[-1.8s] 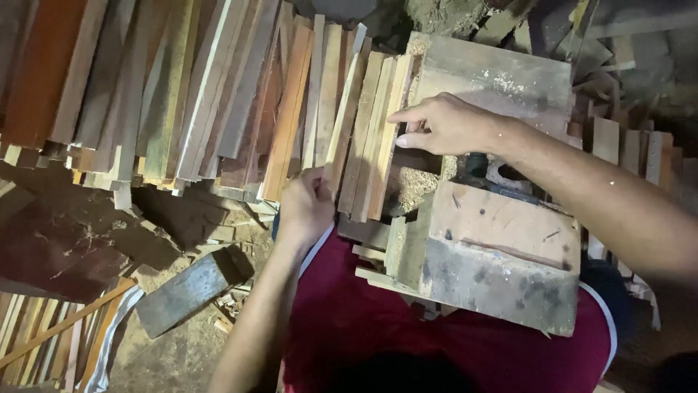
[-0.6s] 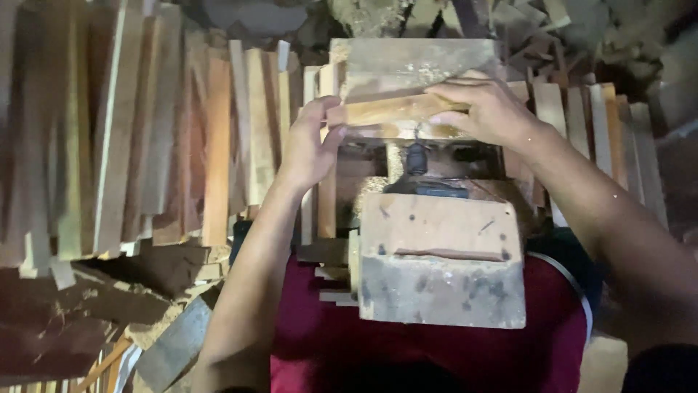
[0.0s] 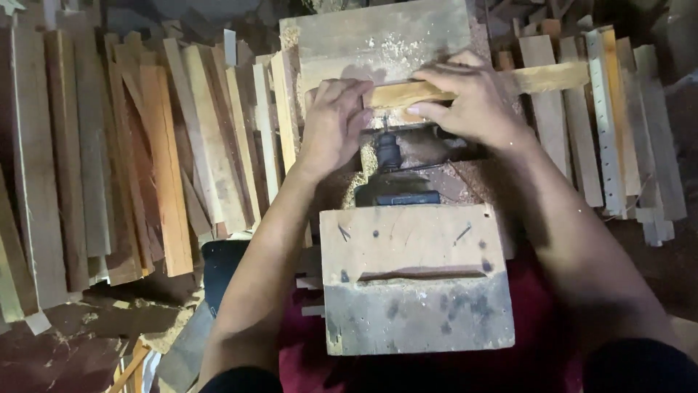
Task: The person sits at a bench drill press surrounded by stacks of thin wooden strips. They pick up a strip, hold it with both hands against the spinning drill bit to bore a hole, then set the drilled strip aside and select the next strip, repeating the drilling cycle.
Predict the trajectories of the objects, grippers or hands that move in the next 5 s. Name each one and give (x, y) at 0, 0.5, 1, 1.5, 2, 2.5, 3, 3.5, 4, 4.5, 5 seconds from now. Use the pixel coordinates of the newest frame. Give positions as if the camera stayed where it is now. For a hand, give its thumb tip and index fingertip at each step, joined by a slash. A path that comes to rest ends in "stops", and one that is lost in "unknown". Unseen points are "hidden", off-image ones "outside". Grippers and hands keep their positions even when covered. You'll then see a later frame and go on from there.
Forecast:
golden-brown wooden strip: (477, 86) (477, 85) (477, 87) (478, 94) (465, 90) (461, 94) (449, 87) (443, 93) (443, 99) (426, 92) (426, 94)
left hand: (370, 112)/(371, 85) (369, 114)/(373, 89) (362, 114)/(373, 94) (366, 111)/(375, 90) (362, 113)/(362, 90) (360, 117)/(361, 95) (352, 111)/(358, 85) (356, 115)/(355, 95) (353, 120)/(358, 100) (369, 109)/(364, 88) (360, 117)/(362, 92)
right hand: (414, 114)/(414, 77) (417, 113)/(419, 77) (419, 112)/(421, 78) (420, 113)/(422, 82) (420, 115)/(426, 80) (419, 116)/(425, 83) (425, 111)/(431, 75) (416, 115)/(423, 80) (419, 115)/(423, 87) (418, 114)/(422, 77) (415, 113)/(421, 80)

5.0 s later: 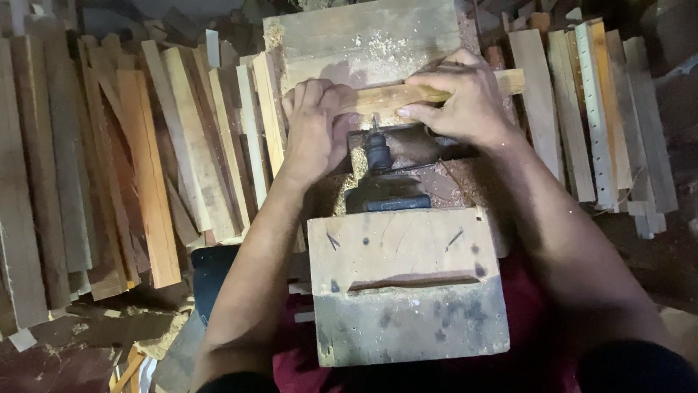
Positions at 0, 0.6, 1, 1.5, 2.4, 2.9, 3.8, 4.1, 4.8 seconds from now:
golden-brown wooden strip: (414, 94) (398, 89) (397, 93) (392, 96) (384, 98) (375, 98) (372, 103) (372, 101) (353, 100)
left hand: (348, 118)/(349, 93) (320, 113)/(338, 93) (354, 111)/(346, 93) (347, 112)/(345, 90) (352, 112)/(344, 95) (351, 111)/(343, 100) (345, 116)/(344, 99) (348, 114)/(345, 97) (351, 112)/(344, 90)
right hand: (404, 113)/(409, 79) (419, 107)/(420, 73) (415, 111)/(418, 78) (413, 114)/(418, 78) (418, 119)/(419, 79) (412, 114)/(412, 78) (410, 119)/(414, 83) (415, 114)/(414, 82) (408, 112)/(410, 76)

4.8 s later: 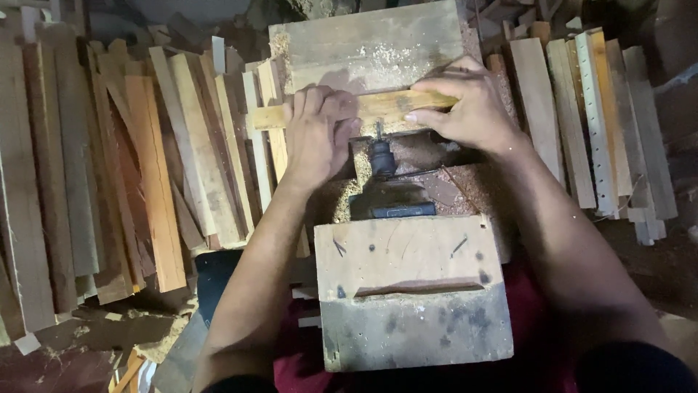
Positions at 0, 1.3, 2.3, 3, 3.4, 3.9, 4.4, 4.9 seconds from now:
golden-brown wooden strip: (358, 108) (348, 109) (342, 116) (325, 114) (324, 114) (324, 118) (309, 116) (307, 117)
right hand: (412, 120)/(415, 85) (409, 119)/(412, 87) (405, 128)/(407, 93) (402, 119)/(403, 89) (400, 120)/(402, 92) (401, 124)/(403, 94) (399, 119)/(399, 89) (396, 121)/(399, 90)

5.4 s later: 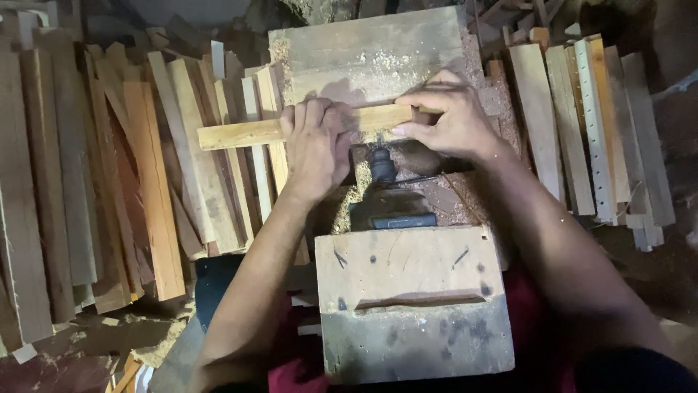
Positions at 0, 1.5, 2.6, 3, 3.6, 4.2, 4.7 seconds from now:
golden-brown wooden strip: (305, 127) (289, 132) (485, 96) (650, 101) hidden hidden hidden
left hand: (349, 132)/(346, 113) (356, 134)/(347, 108) (461, 89)/(470, 62) (625, 123)/(664, 80) (540, 97)/(525, 64) (202, 228)/(197, 234) (229, 243)/(227, 240)
right hand: (399, 135)/(400, 102) (392, 135)/(390, 108) (520, 147)/(540, 120) (657, 172)/(658, 172) (601, 152)/(608, 129) (285, 187)/(265, 150) (274, 196)/(256, 171)

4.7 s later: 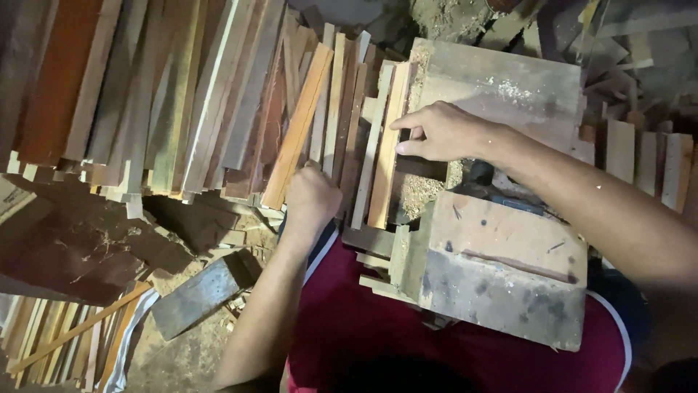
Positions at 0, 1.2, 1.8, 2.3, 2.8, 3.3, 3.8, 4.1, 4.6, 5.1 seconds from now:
pale cream wooden strip: (334, 109) (530, 120) (572, 139) (575, 139) (575, 143) (574, 144) (559, 140) (559, 142) (546, 135) (542, 137)
left hand: (327, 185)/(322, 184) (453, 116)/(445, 101) (486, 129)/(491, 106) (482, 133)/(489, 112) (476, 135)/(487, 114) (468, 134)/(505, 102) (473, 132)/(482, 111) (474, 135)/(484, 114) (454, 126)/(469, 108) (447, 131)/(466, 109)
right hand: (401, 151)/(389, 129) (521, 138)/(523, 107) (517, 141)/(532, 115) (524, 146)/(536, 116) (522, 151)/(534, 121) (525, 147)/(535, 120) (521, 149)/(533, 118) (520, 151)/(532, 121) (535, 149)/(547, 121) (531, 150)/(543, 122)

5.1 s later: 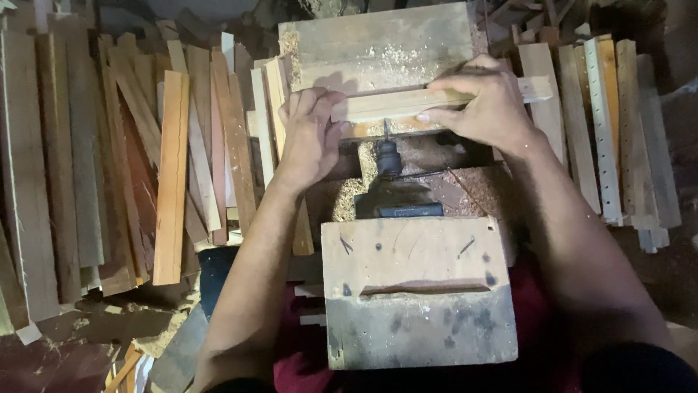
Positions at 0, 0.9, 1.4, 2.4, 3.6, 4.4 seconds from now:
pale cream wooden strip: (442, 99) (424, 102) (424, 106) (404, 104) (396, 103) (381, 102)
left hand: (334, 129)/(342, 99) (367, 119)/(360, 96) (360, 127)/(360, 100) (365, 118)/(356, 96) (362, 117)/(355, 94) (356, 119)/(356, 93)
right hand: (431, 121)/(431, 87) (410, 120)/(414, 90) (411, 123)/(413, 96) (428, 122)/(426, 87) (431, 121)/(432, 85) (423, 117)/(430, 88)

